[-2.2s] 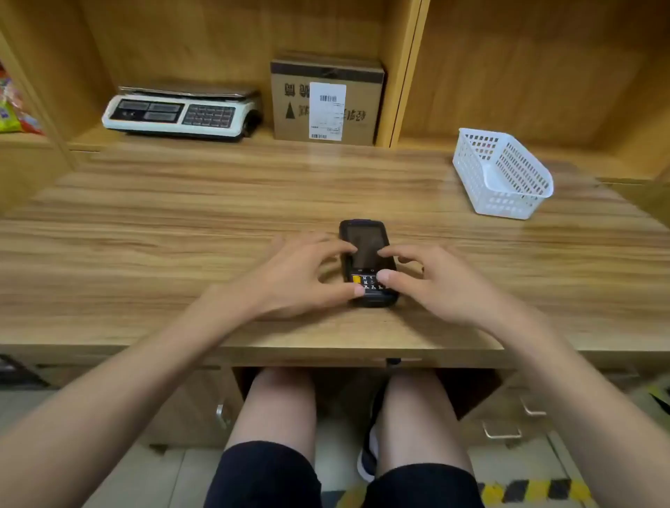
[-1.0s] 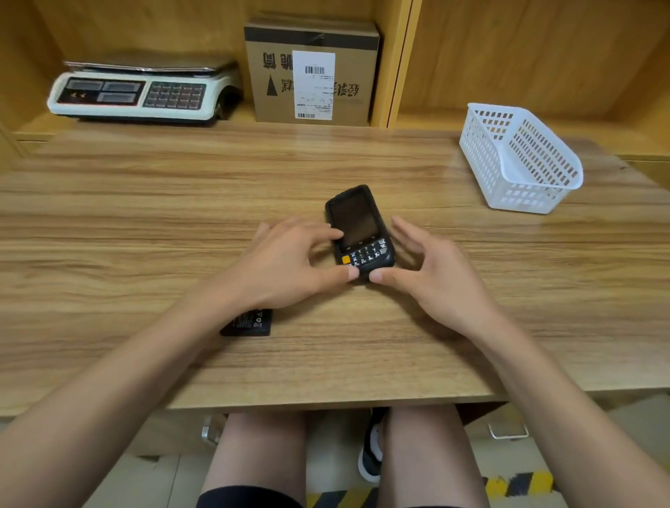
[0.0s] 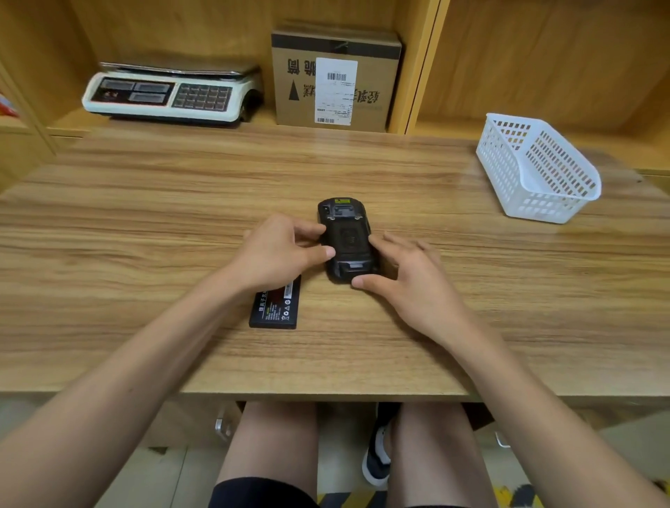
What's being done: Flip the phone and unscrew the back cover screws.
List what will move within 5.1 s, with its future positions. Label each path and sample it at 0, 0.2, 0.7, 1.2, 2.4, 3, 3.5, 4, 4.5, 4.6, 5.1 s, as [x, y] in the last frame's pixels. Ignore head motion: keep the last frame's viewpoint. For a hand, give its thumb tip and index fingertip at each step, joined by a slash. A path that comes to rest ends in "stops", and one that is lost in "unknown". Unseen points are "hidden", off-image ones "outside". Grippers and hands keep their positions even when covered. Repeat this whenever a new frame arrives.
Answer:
black handheld phone: [347, 240] [353, 241] [395, 252] [404, 256] stops
black back cover: [349, 240] [354, 240] [395, 252] [404, 257] stops
left hand: [337, 248]/[330, 228] [343, 249]/[334, 227] [390, 268]/[378, 240] [386, 247]/[387, 244] [382, 227]/[386, 225] [380, 227]/[383, 224] [383, 227]/[385, 224] stops
right hand: [352, 276]/[371, 228] [357, 277]/[377, 236] [406, 291]/[418, 252] [431, 283]/[423, 253] [416, 230]/[411, 216] [417, 224]/[413, 213] [415, 223]/[412, 212] [417, 221]/[410, 212] [420, 227]/[410, 214] stops

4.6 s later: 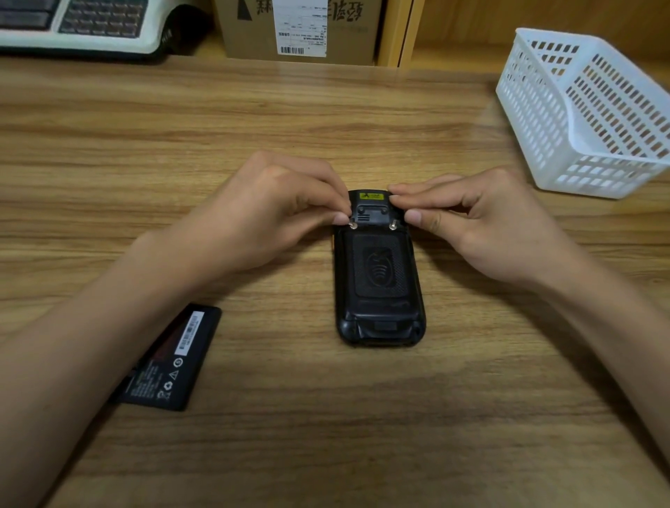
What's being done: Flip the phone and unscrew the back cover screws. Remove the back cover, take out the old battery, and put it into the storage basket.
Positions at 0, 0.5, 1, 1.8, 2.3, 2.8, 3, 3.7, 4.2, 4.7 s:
black back cover: [380, 269] [380, 269] [380, 269] [379, 270] [380, 266] [383, 256] [382, 248] [516, 222] [532, 288] [512, 297]
left hand: [348, 216]/[347, 213] [348, 212]/[345, 212] [348, 212]/[346, 213] [348, 223]/[348, 228] [357, 223]/[355, 224] [357, 207]/[361, 204] [357, 195]/[361, 193] [492, 204]/[502, 187] [512, 309]/[512, 301] [490, 333]/[482, 330]
right hand: [407, 217]/[392, 195] [405, 218]/[390, 197] [401, 219]/[387, 199] [388, 242]/[369, 227] [402, 240]/[371, 221] [411, 219]/[396, 187] [417, 230]/[401, 203] [556, 217]/[560, 196] [575, 309]/[558, 289] [560, 338]/[534, 314]

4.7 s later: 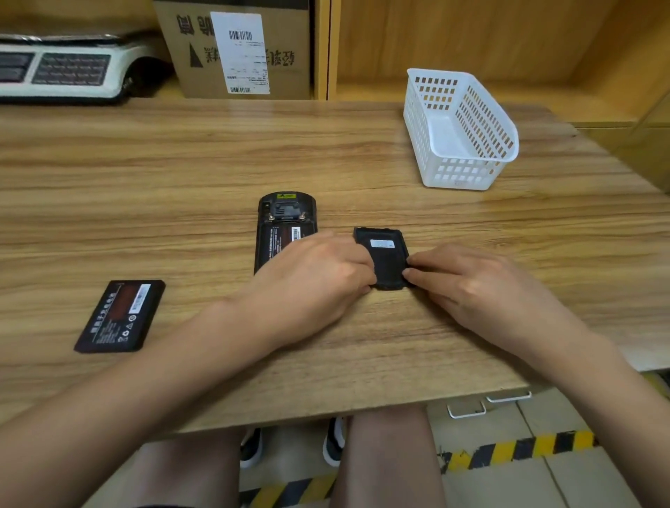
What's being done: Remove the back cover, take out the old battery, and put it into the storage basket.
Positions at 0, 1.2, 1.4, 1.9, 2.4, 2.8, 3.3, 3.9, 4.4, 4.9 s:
black handheld phone: [285, 236] [282, 246] [281, 245] [281, 245] [279, 248] stops
black battery with red label: [285, 239] [277, 247] [276, 246] [279, 245] [277, 234] [278, 237] [281, 230] [342, 180] [475, 106] [451, 139]
left hand: [367, 283]/[365, 284] [271, 270]/[273, 204] [265, 272]/[272, 210] [265, 268]/[268, 217] [262, 237]/[270, 220] [261, 242]/[270, 226] [266, 258]/[267, 223] [313, 217]/[318, 160] [396, 178]/[397, 134] [429, 172]/[430, 136]
right hand: [428, 288]/[409, 273] [302, 269]/[307, 219] [301, 267]/[306, 217] [306, 262]/[312, 221] [304, 225]/[293, 224] [291, 225]/[295, 220] [296, 225]/[302, 205] [355, 200]/[363, 158] [485, 121]/[486, 98] [467, 144]/[474, 129]

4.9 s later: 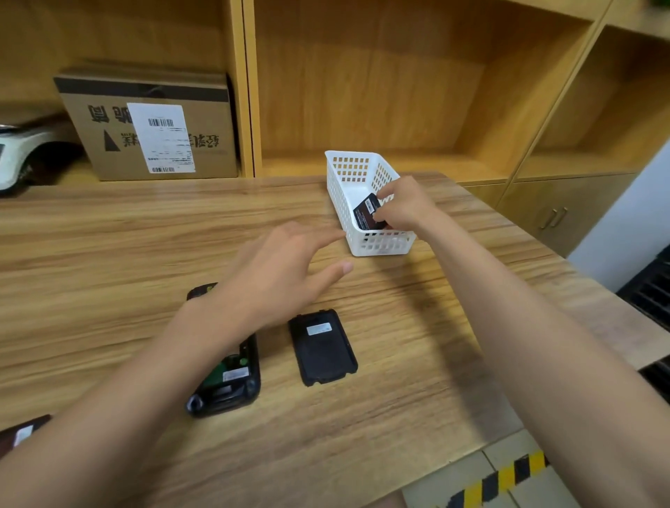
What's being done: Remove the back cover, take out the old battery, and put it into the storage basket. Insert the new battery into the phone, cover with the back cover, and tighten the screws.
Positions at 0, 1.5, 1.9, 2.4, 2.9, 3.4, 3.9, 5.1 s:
black battery with red label: [370, 214] hidden [372, 245] stops
black battery with red label: [21, 437] [21, 437] [21, 437] outside outside [52, 404] [206, 348] [216, 345]
left hand: [352, 260]/[349, 224] [291, 293]/[289, 270] [171, 356]/[178, 337] outside outside [3, 469]/[11, 416] [181, 388]/[186, 356] [195, 378]/[196, 361]
right hand: [383, 219]/[388, 204] [347, 249]/[348, 233] [230, 304]/[228, 276] [10, 478]/[23, 415] outside/[4, 455] [60, 437]/[60, 382] [226, 371]/[221, 337] [235, 362]/[229, 338]

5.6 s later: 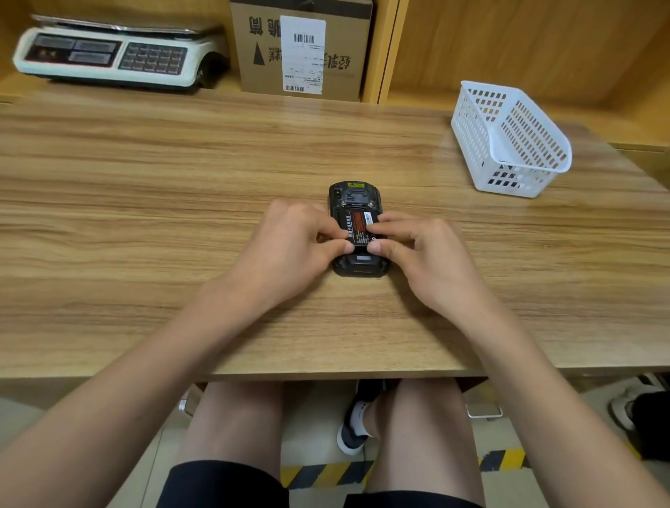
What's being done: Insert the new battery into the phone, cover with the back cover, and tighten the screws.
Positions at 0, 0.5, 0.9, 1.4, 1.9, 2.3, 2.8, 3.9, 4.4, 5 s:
black back cover: [444, 248] [444, 248] [444, 248] [444, 248] [444, 248] [444, 248] [444, 248] [456, 255] [454, 252] [447, 218]
left hand: [351, 241]/[347, 236] [348, 246]/[349, 242] [352, 246]/[348, 245] [350, 242]/[347, 239] [352, 238]/[348, 240] [343, 246]/[352, 238] [346, 239]/[349, 234] [434, 267]/[442, 263] [424, 264]/[440, 259] [430, 204]/[431, 187]
right hand: [371, 245]/[369, 225] [367, 247]/[365, 226] [368, 247]/[366, 228] [372, 244]/[367, 225] [373, 239]/[367, 230] [389, 255]/[369, 232] [395, 254]/[378, 235] [490, 267]/[467, 250] [483, 267]/[469, 245] [475, 213]/[473, 190]

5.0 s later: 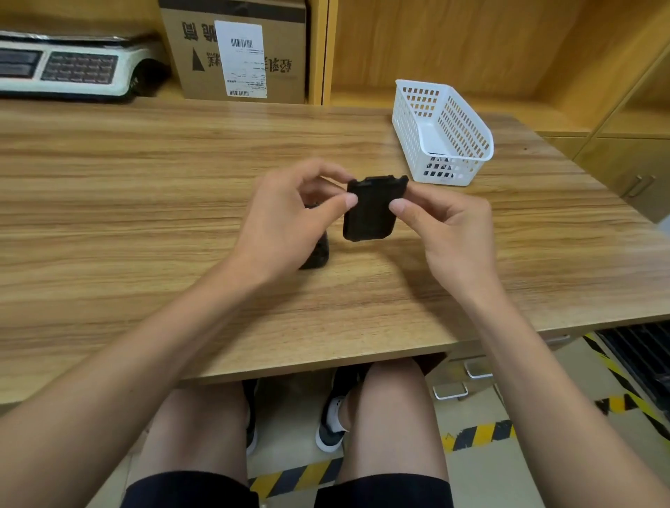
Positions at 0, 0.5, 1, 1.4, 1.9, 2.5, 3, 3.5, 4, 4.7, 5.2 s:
black handheld phone: [317, 245] [317, 245] [317, 245] [317, 245] [317, 245] [317, 245] [317, 245] [294, 225] stops
black back cover: [373, 208] [302, 192] [292, 205] [293, 208] [290, 210] [292, 212] [292, 215] [293, 219] stops
left hand: [352, 196]/[352, 180] [289, 193]/[283, 177] [281, 205]/[277, 190] [282, 208]/[278, 193] [281, 210]/[279, 195] [283, 211]/[280, 193] [283, 214]/[284, 188] [280, 221]/[283, 208] [280, 227]/[280, 228] [286, 211]/[279, 216] [289, 215]/[282, 192]
right hand: [397, 202]/[395, 181] [333, 183]/[327, 167] [321, 193]/[314, 178] [322, 197]/[315, 182] [321, 200]/[311, 182] [320, 204]/[309, 195] [316, 207]/[309, 208] [320, 215]/[321, 242] [321, 223]/[317, 244] [309, 206]/[311, 210] [305, 211]/[307, 190]

